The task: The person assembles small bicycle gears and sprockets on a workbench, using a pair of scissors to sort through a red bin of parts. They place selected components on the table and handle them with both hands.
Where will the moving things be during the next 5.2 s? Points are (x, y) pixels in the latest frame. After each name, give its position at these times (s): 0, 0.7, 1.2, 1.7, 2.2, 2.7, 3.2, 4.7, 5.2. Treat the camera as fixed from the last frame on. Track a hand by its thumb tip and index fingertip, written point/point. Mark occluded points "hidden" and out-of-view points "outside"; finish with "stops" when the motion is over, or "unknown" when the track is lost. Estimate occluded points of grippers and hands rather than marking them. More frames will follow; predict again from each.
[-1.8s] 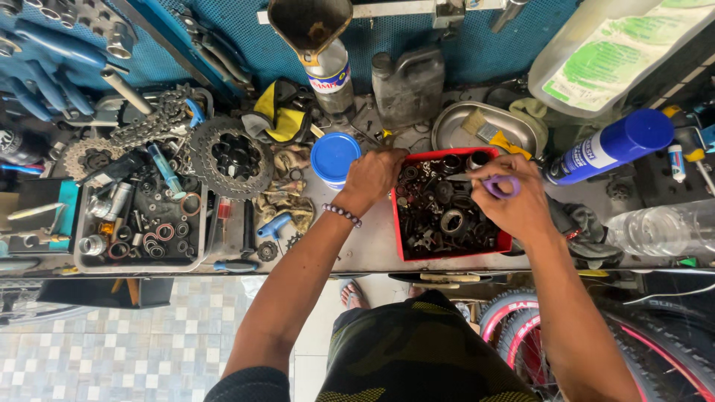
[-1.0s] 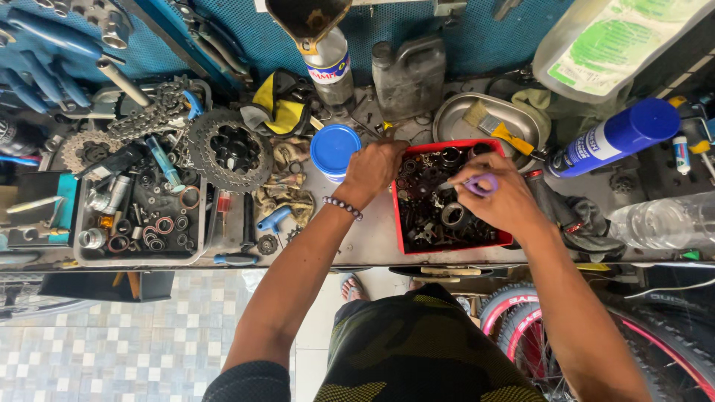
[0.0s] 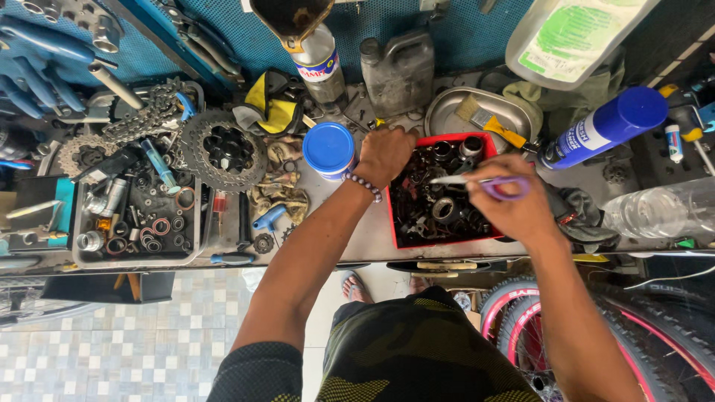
purple-handled scissors: (483, 183) (483, 175) (477, 181) (465, 181) (459, 190) (458, 195) (467, 196) (465, 208) (465, 208)
left hand: (403, 145)/(408, 140) (400, 165)/(405, 138) (402, 155)/(403, 144) (402, 151)/(405, 142) (401, 151)/(402, 139) (409, 204)/(421, 200) (398, 208)/(394, 207) (405, 199)/(410, 192) (411, 198)/(412, 198)
right hand: (469, 192)/(469, 180) (471, 178)/(469, 167) (465, 190)/(465, 179) (454, 193)/(452, 182) (447, 197)/(444, 186) (445, 203)/(441, 191) (454, 201)/(452, 191) (452, 210)/(453, 196) (454, 209)/(455, 198)

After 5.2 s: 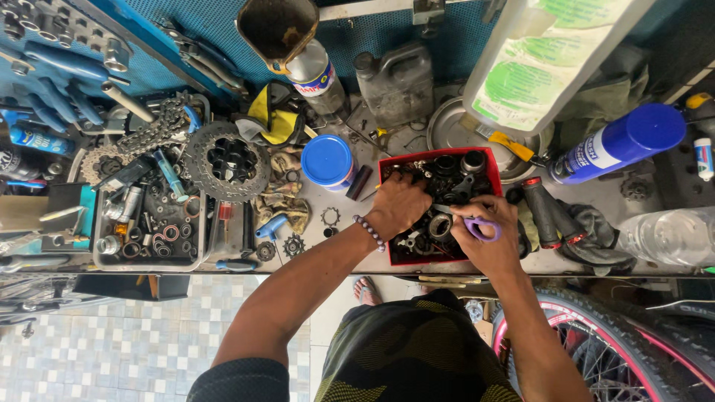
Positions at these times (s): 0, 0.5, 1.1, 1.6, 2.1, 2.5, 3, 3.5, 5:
left hand: (415, 208)/(416, 208) (417, 214)/(417, 215) (421, 214)/(421, 216) (415, 214)/(419, 214) (409, 214)/(413, 213) (409, 212)/(413, 212) (410, 210)/(414, 210) (412, 214)/(414, 213) (382, 301)/(376, 299)
right hand: (456, 221)/(456, 211) (455, 222)/(456, 210) (458, 223)/(458, 213) (457, 224)/(457, 213) (456, 225)/(458, 215) (457, 227)/(457, 216) (459, 226)/(460, 216) (458, 227)/(459, 218) (473, 219)/(479, 211)

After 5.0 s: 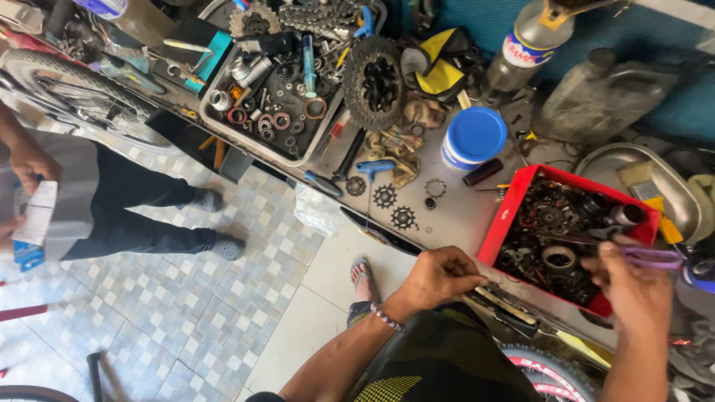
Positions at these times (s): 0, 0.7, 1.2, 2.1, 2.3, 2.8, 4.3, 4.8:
purple-handled scissors: (618, 250) (571, 236) stops
blue and white chain box: (28, 248) (28, 248) (28, 248) (28, 248) (28, 248) (28, 248) (290, 157) (298, 152)
left hand: (480, 281)/(471, 276) (356, 259)/(360, 252) (324, 266)/(321, 262) (298, 282)/(303, 274) (301, 278)/(302, 264) (311, 275)/(311, 267) (277, 253)/(275, 235) (328, 249)/(331, 238)
right hand: (605, 248)/(610, 242) (431, 248)/(439, 235) (422, 246)/(431, 240) (366, 200)/(368, 197) (371, 201)/(364, 198) (360, 206)/(358, 212) (311, 154)/(331, 142) (343, 241)/(349, 235)

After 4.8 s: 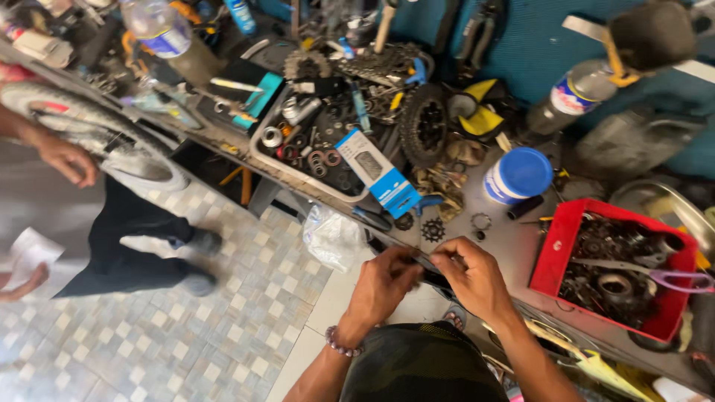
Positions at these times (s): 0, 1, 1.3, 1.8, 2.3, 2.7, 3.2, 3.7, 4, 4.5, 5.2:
black toothed jockey wheel: (454, 251) (454, 251) (454, 251) (454, 251) (454, 251) (454, 251) (454, 251) (454, 251) (454, 251) (467, 247) (417, 292)
left hand: (416, 265)/(414, 256) (455, 192)/(444, 185) (464, 165)/(465, 159) (454, 161)/(452, 155) (447, 159)/(441, 162) (450, 160)/(445, 167) (446, 165)/(446, 165) (456, 183)/(454, 174) (450, 253)/(455, 235) (461, 255)/(461, 238) (419, 302)/(421, 295)
right hand: (435, 258)/(438, 253) (554, 272)/(555, 258) (552, 270)/(548, 262) (487, 193)/(492, 190) (463, 170)/(467, 162) (458, 165)/(460, 158) (455, 165)/(457, 156) (473, 165)/(481, 161) (509, 210)/(514, 202) (494, 264)/(494, 255) (429, 303)/(426, 289)

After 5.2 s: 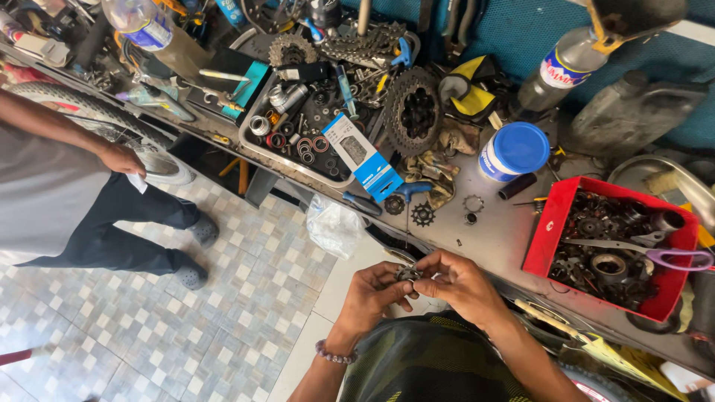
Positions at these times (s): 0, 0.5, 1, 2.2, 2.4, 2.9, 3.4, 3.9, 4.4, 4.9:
black toothed jockey wheel: (408, 275) (386, 287) (381, 270) (352, 289) (352, 291) (363, 291) (369, 292) (382, 285) (369, 274) (389, 316)
black toothed jockey wheel: (422, 214) (430, 217) (610, 240) hidden hidden hidden hidden hidden hidden hidden
left hand: (409, 284)/(411, 277) (386, 289)/(386, 281) (378, 272)/(377, 267) (352, 310)/(347, 306) (353, 312)/(348, 308) (357, 307)/(345, 318) (361, 308)/(357, 318) (360, 296)/(367, 283) (369, 285)/(369, 274) (383, 314)/(385, 303)
right hand: (420, 285)/(418, 272) (427, 229)/(437, 208) (588, 236)/(619, 226) (412, 270)/(415, 251) (410, 274)/(407, 262) (381, 298)/(381, 286) (381, 301)/(374, 287) (388, 290)/(388, 274) (386, 288)/(387, 261) (360, 359)/(370, 250)

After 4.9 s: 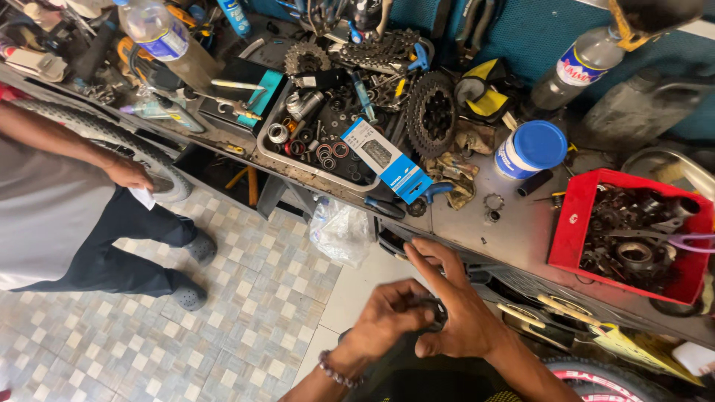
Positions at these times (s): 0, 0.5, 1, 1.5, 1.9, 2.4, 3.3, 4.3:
black toothed jockey wheel: (430, 314) (410, 290) (339, 256) (436, 330) outside outside (369, 379) (381, 379)
worn greasy pulley wheel: (417, 208) (417, 208) (417, 208) (417, 208) (417, 208) (401, 207) (500, 251) (502, 259)
left hand: (423, 312)/(425, 301) (412, 299)/(416, 287) (337, 260)/(339, 245) (440, 339)/(442, 317) outside outside (373, 381)/(369, 375) (385, 382)/(379, 376)
right hand: (419, 355)/(412, 247) (427, 362)/(405, 257) (459, 382)/(445, 335) (447, 391)/(427, 294) (475, 305)/(465, 284) (402, 212)/(397, 194) (504, 247)/(502, 227) (503, 252)/(504, 229)

